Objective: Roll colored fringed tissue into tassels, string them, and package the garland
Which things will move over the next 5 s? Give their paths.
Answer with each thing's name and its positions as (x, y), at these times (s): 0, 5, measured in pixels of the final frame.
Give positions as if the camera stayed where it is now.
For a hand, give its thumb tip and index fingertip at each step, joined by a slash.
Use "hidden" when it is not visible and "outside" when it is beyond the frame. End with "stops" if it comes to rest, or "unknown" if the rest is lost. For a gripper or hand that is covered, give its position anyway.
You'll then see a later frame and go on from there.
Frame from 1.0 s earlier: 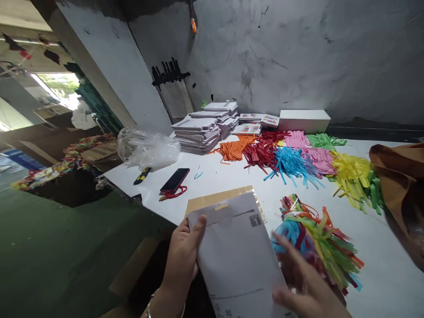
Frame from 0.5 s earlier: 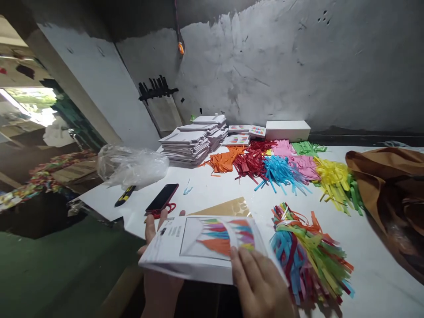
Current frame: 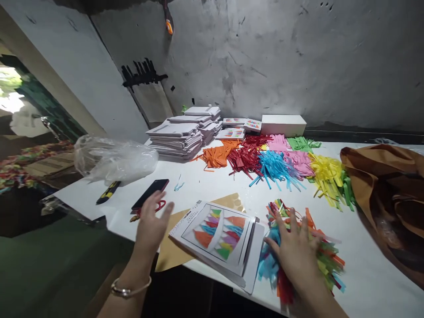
white printed garland package: (219, 240) (291, 239)
multicolored tassel bundle: (301, 252) (295, 212)
left hand: (181, 204)/(180, 197) (265, 230)/(248, 202)
right hand: (269, 236)/(274, 215) (328, 242)/(354, 218)

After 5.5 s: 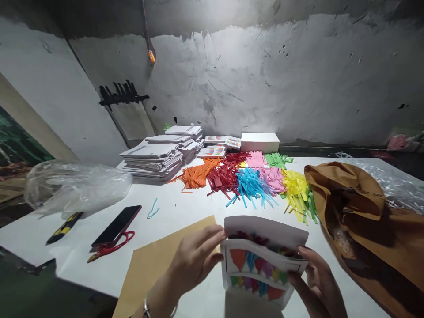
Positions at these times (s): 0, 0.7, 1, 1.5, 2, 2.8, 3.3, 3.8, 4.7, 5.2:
white printed garland package: (261, 263) (261, 279) (261, 284) (262, 287) (261, 290) (261, 297) (267, 298) (265, 305) (277, 293) (266, 295)
left hand: (220, 255)/(229, 236) (237, 247)/(248, 244) (235, 262)/(257, 269) (248, 257)/(258, 246) (247, 254)/(259, 250) (248, 258)/(256, 254) (255, 256)/(233, 216) (252, 262)/(232, 225) (272, 277)/(290, 278) (247, 257)/(263, 254)
right hand: (294, 276)/(296, 253) (286, 252)/(287, 254) (289, 258)/(291, 271) (305, 266)/(284, 251) (297, 267)/(276, 252) (288, 268)/(271, 246) (271, 267)/(249, 252) (280, 280)/(256, 258) (299, 268)/(272, 251) (295, 285)/(276, 257)

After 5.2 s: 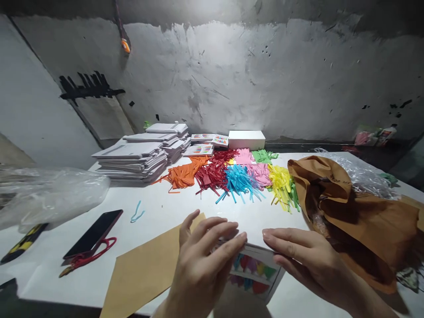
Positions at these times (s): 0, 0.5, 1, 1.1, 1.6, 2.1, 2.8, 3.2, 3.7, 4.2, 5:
white printed garland package: (253, 272) (238, 281) (246, 263) (247, 265) (236, 281) outside outside outside outside outside outside
tan sheet of clear round stickers: (151, 268) (151, 268) (151, 268) (151, 268) (151, 268) (151, 268) (168, 285) (171, 285) (167, 283) (175, 285) (179, 287)
left hand: (236, 243)/(250, 239) (230, 244)/(234, 239) (227, 218)/(227, 222) (227, 220)/(226, 225) (226, 225)/(228, 229) (66, 312)/(90, 302) outside/(138, 311) outside outside outside outside
right hand: (278, 260)/(261, 239) (271, 250)/(258, 236) (211, 298)/(216, 247) (206, 307)/(212, 256) (236, 259)/(239, 230) (156, 313)/(147, 296) outside (160, 302)/(151, 297) (168, 297)/(160, 295) (157, 301)/(146, 304) (156, 312)/outside

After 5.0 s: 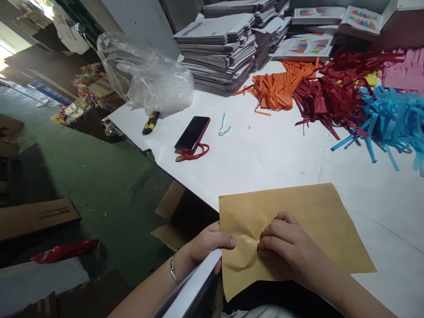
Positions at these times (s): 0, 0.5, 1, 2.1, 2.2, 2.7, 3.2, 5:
white printed garland package: (195, 290) (202, 290) hidden (201, 284) (202, 278) (261, 231) (292, 275) (323, 279)
tan sheet of clear round stickers: (291, 237) (295, 239) (295, 238) (298, 238) (297, 225) (312, 215) stops
left hand: (238, 244)/(232, 257) (240, 247)/(244, 244) unknown
right hand: (264, 244)/(259, 249) (265, 247)/(255, 248) (273, 245)/(263, 255) (290, 256)/(279, 269) (308, 274)/(299, 283) outside/(398, 268) unknown

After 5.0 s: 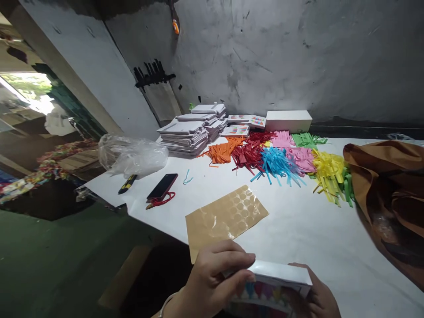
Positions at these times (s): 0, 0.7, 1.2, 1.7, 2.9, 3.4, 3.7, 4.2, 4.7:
white printed garland package: (270, 290) (244, 161) (234, 115) stops
brown fabric bag: (390, 203) (390, 203) (390, 203) (390, 203) outside outside stops

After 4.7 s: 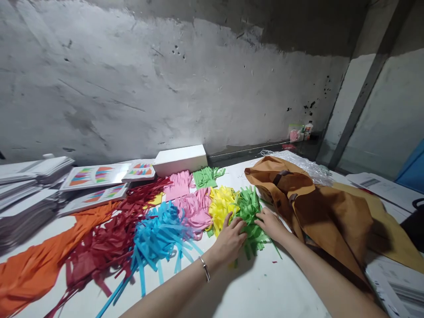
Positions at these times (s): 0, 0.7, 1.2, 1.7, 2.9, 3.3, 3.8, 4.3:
light green fringed tissue piece: hidden hidden hidden (251, 221) (237, 266) outside hidden hidden
left hand: (246, 239)/(246, 241) (249, 231)/(249, 233) (249, 232)/(249, 234) (256, 237)/(254, 240) (227, 317)/outside unknown
right hand: (254, 221)/(255, 216) (253, 224)/(253, 221) (256, 219)/(257, 215) (254, 226)/(254, 221) (267, 214)/(252, 204) (249, 230)/(241, 221) unknown

